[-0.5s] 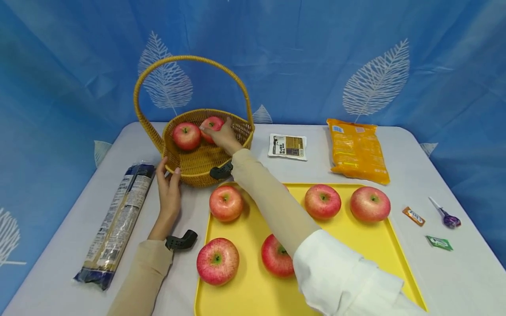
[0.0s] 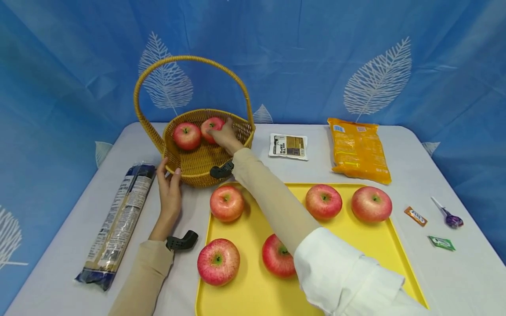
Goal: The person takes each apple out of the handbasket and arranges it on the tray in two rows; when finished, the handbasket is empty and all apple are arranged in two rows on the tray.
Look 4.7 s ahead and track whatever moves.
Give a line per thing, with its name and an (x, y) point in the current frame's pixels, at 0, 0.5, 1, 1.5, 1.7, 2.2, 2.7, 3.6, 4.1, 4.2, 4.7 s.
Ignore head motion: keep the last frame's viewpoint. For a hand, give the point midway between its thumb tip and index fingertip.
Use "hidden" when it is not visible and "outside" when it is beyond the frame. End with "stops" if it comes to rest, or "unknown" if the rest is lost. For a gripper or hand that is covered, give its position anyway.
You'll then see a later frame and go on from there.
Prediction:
red apple: (213, 130) (212, 130) (213, 133) (212, 134) (212, 135) (210, 140) (209, 143) (208, 146) (209, 141) (209, 140) (215, 138)
right hand: (220, 121) (216, 123) (216, 123) (212, 124) (210, 124) (202, 130) (199, 136) (199, 142) (201, 133) (202, 132) (209, 128)

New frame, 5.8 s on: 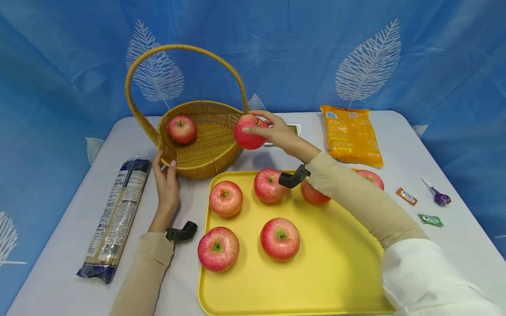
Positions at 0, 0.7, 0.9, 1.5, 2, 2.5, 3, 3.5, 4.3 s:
red apple: (251, 132) (316, 161) (323, 178) (332, 226) (334, 237) stops
right hand: (248, 120) (312, 152) (319, 171) (324, 227) (325, 239) (326, 238) (329, 240) (337, 227) (325, 201)

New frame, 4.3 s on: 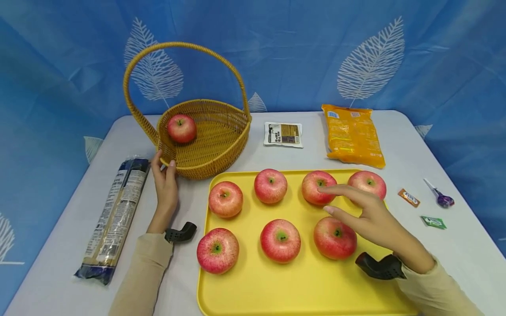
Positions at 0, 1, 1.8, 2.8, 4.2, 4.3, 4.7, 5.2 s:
right hand: (327, 202) (252, 157) (196, 136) (188, 118) (187, 116) (186, 117) (183, 118) (182, 122)

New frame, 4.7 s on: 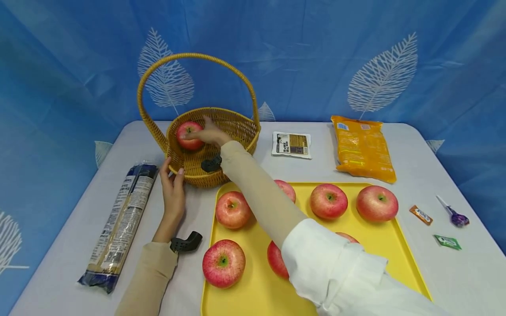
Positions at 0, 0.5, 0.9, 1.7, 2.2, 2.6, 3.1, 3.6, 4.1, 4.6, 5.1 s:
red apple: (190, 136) (190, 137) (189, 141) (191, 144) (191, 148) (194, 150) (195, 151) (193, 155) (203, 152) (250, 142) (319, 148)
right hand: (193, 124) (191, 128) (191, 131) (188, 137) (185, 140) (186, 144) (188, 145) (186, 147) (197, 143) (245, 133) (316, 139)

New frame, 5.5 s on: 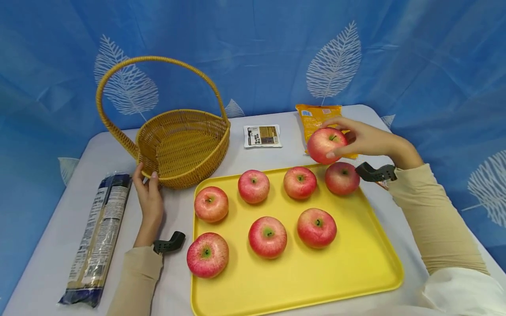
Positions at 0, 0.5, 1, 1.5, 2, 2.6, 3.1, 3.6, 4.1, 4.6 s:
red apple: (327, 146) (359, 189) (366, 221) (367, 228) (366, 229) (360, 231) stops
right hand: (327, 142) (361, 186) (364, 219) (365, 227) (364, 227) (355, 196) (288, 196) (232, 203) (207, 200) (210, 200)

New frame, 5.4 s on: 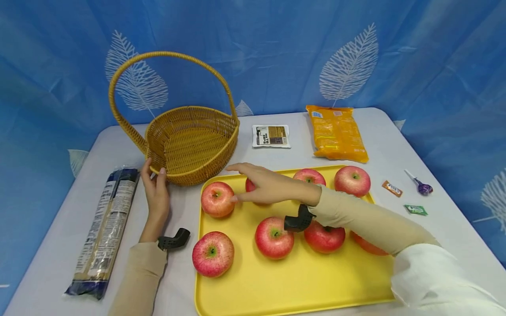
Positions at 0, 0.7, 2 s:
right hand: (231, 184) (265, 179) (219, 197)

